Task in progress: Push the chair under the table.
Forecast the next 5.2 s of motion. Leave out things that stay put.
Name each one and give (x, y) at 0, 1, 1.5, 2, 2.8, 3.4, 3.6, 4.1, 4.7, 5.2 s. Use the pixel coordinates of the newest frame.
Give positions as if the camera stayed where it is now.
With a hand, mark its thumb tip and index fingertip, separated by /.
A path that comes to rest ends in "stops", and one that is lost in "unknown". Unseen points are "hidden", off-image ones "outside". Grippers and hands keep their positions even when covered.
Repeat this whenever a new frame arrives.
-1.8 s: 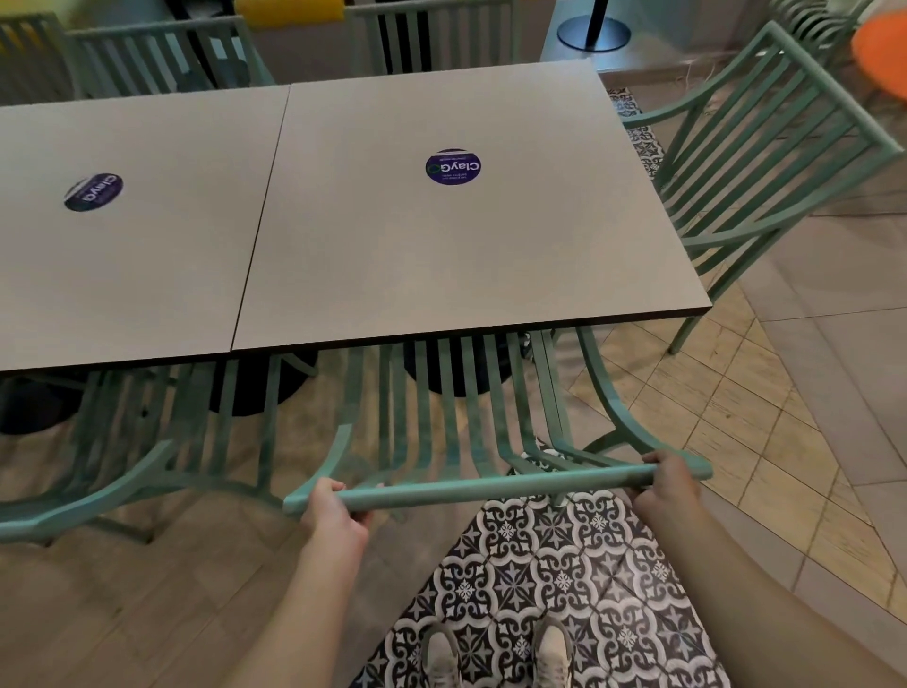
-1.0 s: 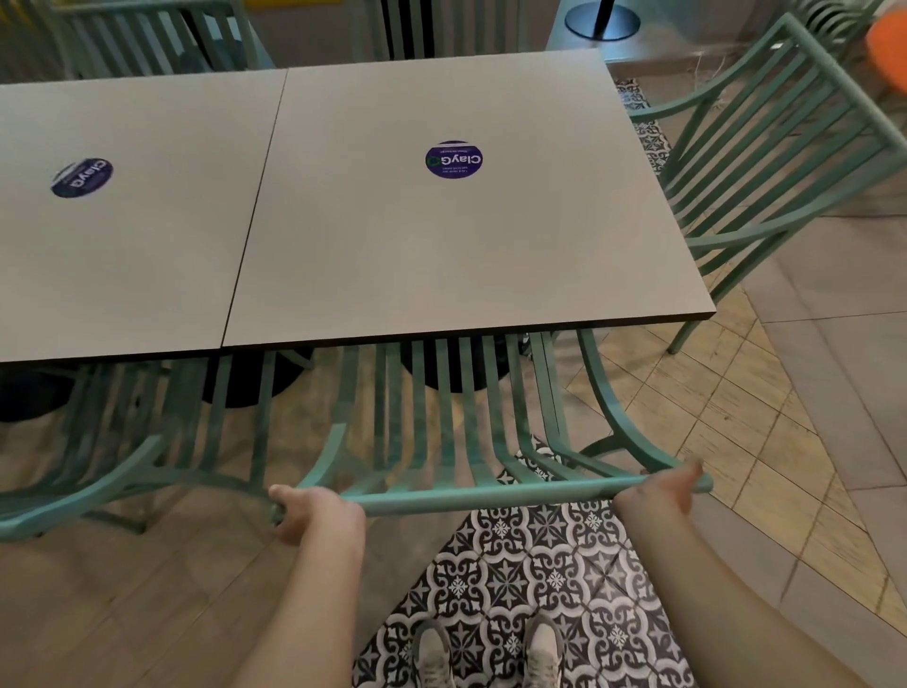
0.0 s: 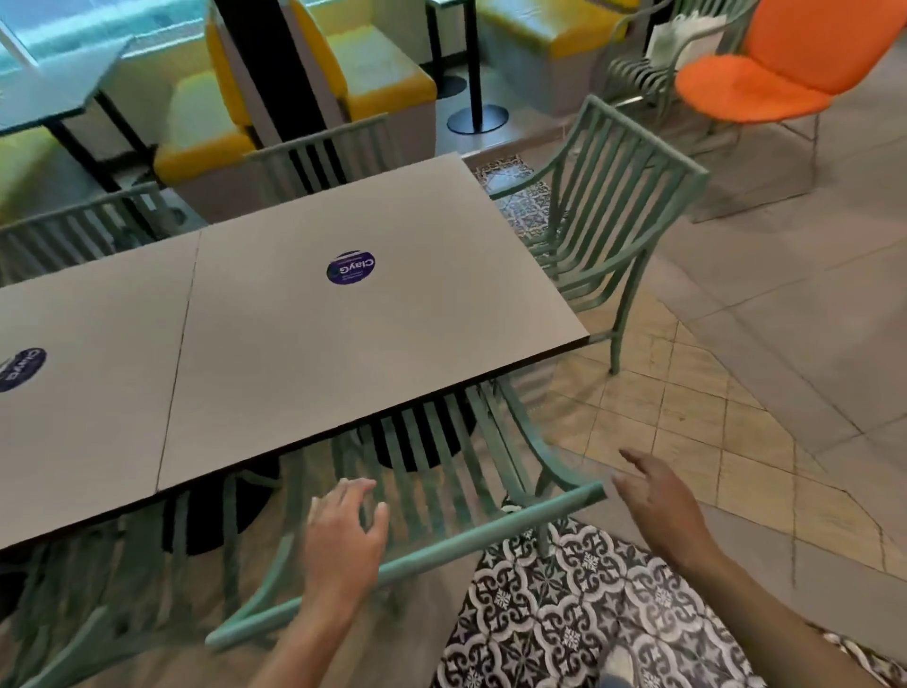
green slatted armchair: (595, 227) (595, 227) (595, 227) (595, 227) (589, 191) (629, 182) (641, 184) (664, 177) (676, 168) (658, 191)
left hand: (382, 506)/(377, 486) (735, 178)/(709, 181) (714, 136)/(687, 143) (659, 135)/(636, 147) (659, 138)/(650, 169) (700, 139)/(685, 169) (715, 142)/(697, 173) (738, 139)/(727, 175) (781, 184)/(775, 205) (770, 176)/(769, 187)
right hand: (612, 472)/(618, 449) (851, 191)/(840, 173) (789, 113)/(768, 104) (672, 105)/(647, 102) (639, 117)/(616, 131) (677, 117)/(649, 130) (691, 122)/(657, 137) (705, 124)/(671, 140) (640, 117)/(632, 127) (634, 129)/(625, 140)

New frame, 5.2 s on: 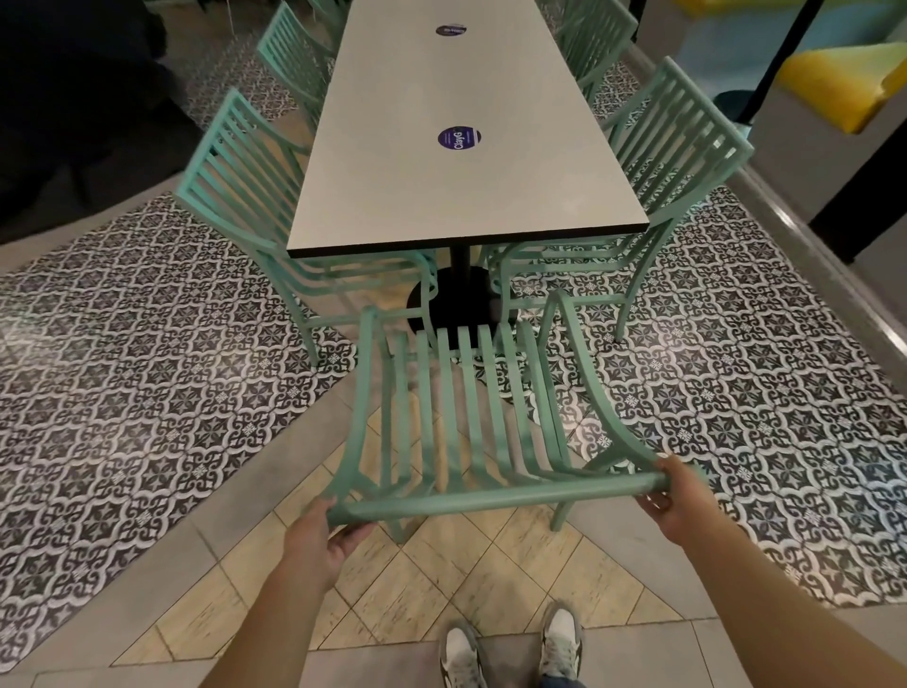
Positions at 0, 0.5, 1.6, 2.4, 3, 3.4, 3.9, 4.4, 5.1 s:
green slatted armchair: (471, 426) (477, 426) (591, 286) stops
left hand: (344, 499)/(338, 500) (345, 493)/(340, 496) (388, 438)/(370, 428) (847, 282)/(802, 263) (874, 134)/(840, 127) (823, 83)/(791, 81) (730, 84)/(702, 90) (716, 105)/(698, 120) (713, 103)/(698, 118)
right hand: (651, 463)/(652, 464) (654, 468)/(658, 469) (639, 424)/(665, 404) outside outside (900, 61)/(885, 36) (759, 47)/(732, 35) (699, 75)/(673, 79) (692, 75)/(670, 83)

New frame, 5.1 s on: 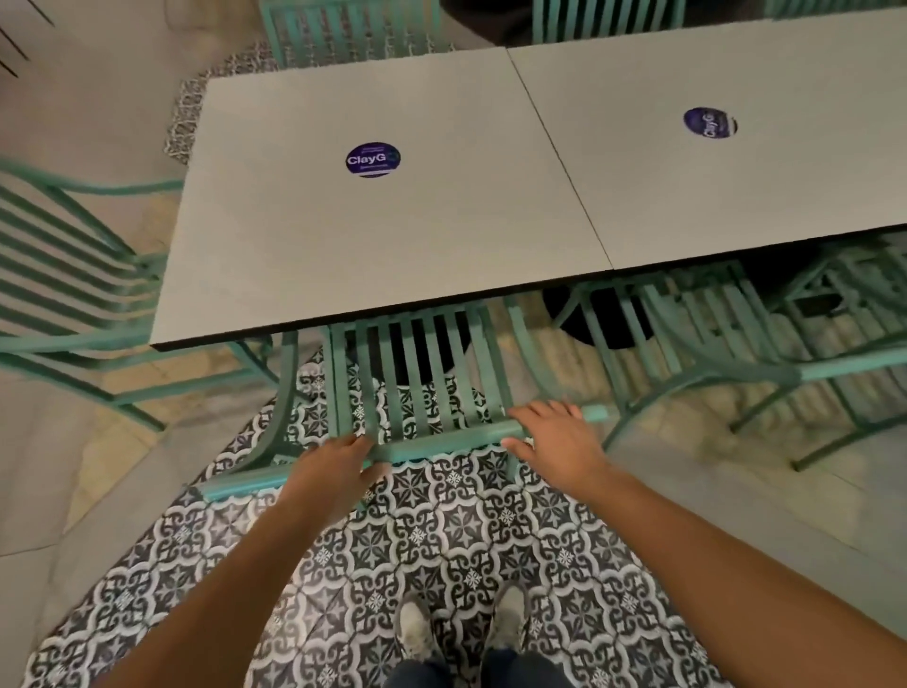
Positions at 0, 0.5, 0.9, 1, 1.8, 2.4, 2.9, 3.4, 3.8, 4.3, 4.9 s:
green slatted armchair: (857, 319) (857, 319) (857, 319) (857, 319) (857, 319) (857, 319) (857, 319) (857, 319) outside outside outside
left hand: (390, 461)/(380, 443) (632, 433)/(628, 399) (890, 419)/(868, 388) outside/(894, 379) outside/(900, 345) outside outside outside outside outside outside
right hand: (501, 437)/(504, 407) (753, 480)/(773, 447) outside outside outside outside outside outside outside outside outside

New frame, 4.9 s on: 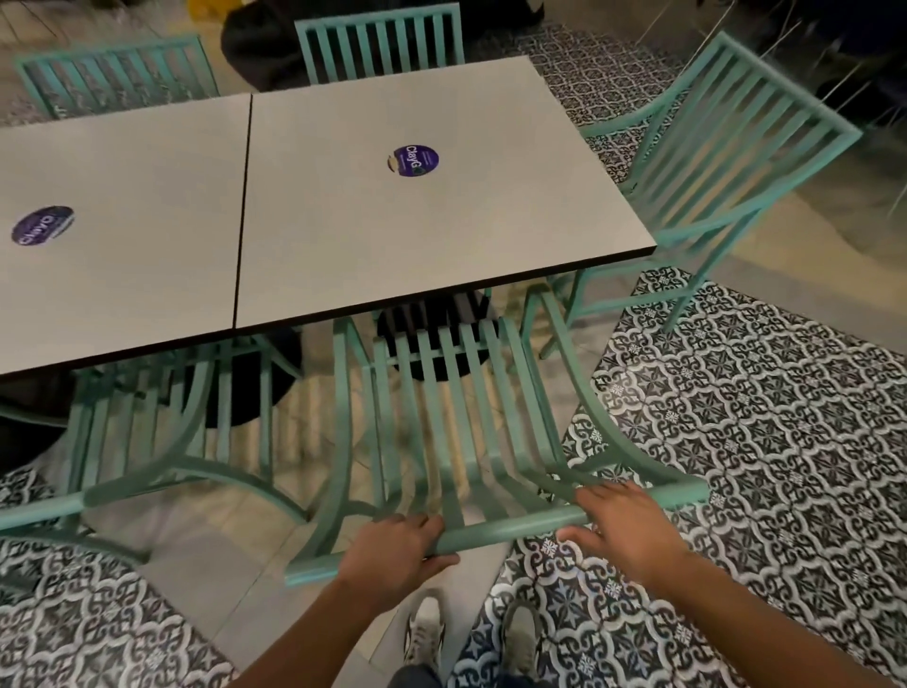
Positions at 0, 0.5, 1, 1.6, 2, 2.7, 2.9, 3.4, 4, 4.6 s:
green slatted armchair: (468, 447) (485, 452) (473, 449) (471, 397) (475, 374) (477, 367) (474, 368) (474, 368) (479, 369) (421, 388)
left hand: (463, 561)/(437, 524) (392, 467)/(366, 466) (353, 517)/(356, 526) (367, 452)/(370, 474) (365, 425)/(368, 448) (368, 423)/(368, 444) (361, 423)/(364, 443) (363, 422)/(363, 445) (348, 430)/(330, 456) (588, 293)/(570, 271)
right hand: (552, 527)/(561, 496) (662, 445)/(712, 436) (662, 458)/(644, 452) (657, 406)/(640, 407) (645, 368)/(630, 370) (637, 358)/(626, 357) (634, 360)/(622, 362) (636, 360)/(625, 362) (637, 361)/(626, 365) (748, 290)/(751, 266)

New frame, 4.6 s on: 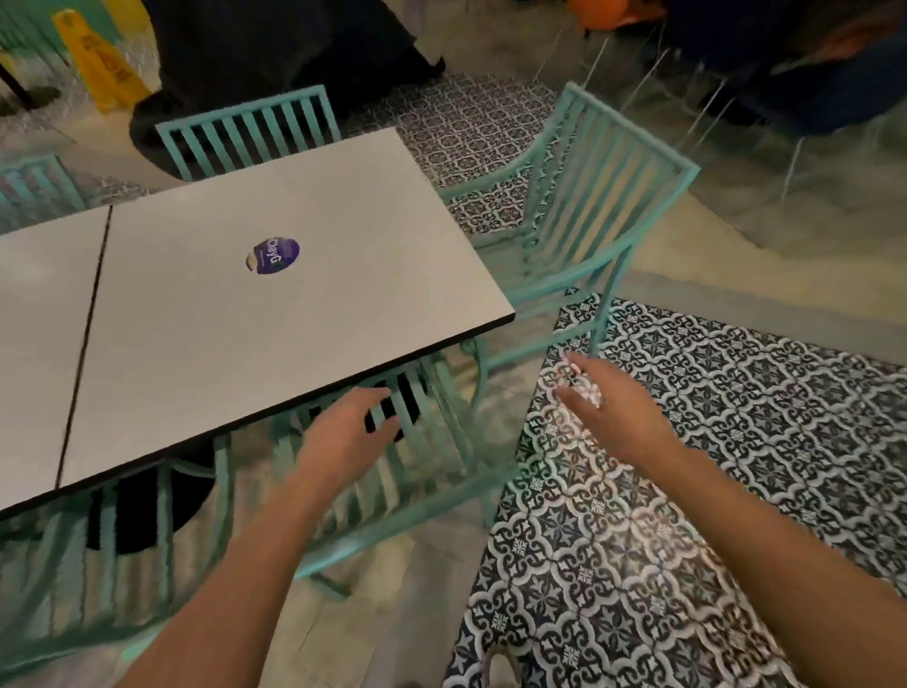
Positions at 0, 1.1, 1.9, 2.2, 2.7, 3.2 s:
left hand: (398, 412)/(387, 383) (717, 180)/(697, 169) (655, 136)/(629, 129) (644, 116)/(616, 114) (633, 113)/(623, 140) (636, 106)/(625, 133)
right hand: (556, 387)/(567, 352) (795, 172)/(797, 156) (705, 87)/(689, 75) (655, 77)/(627, 77) (594, 104)/(577, 115) (599, 87)/(587, 114)

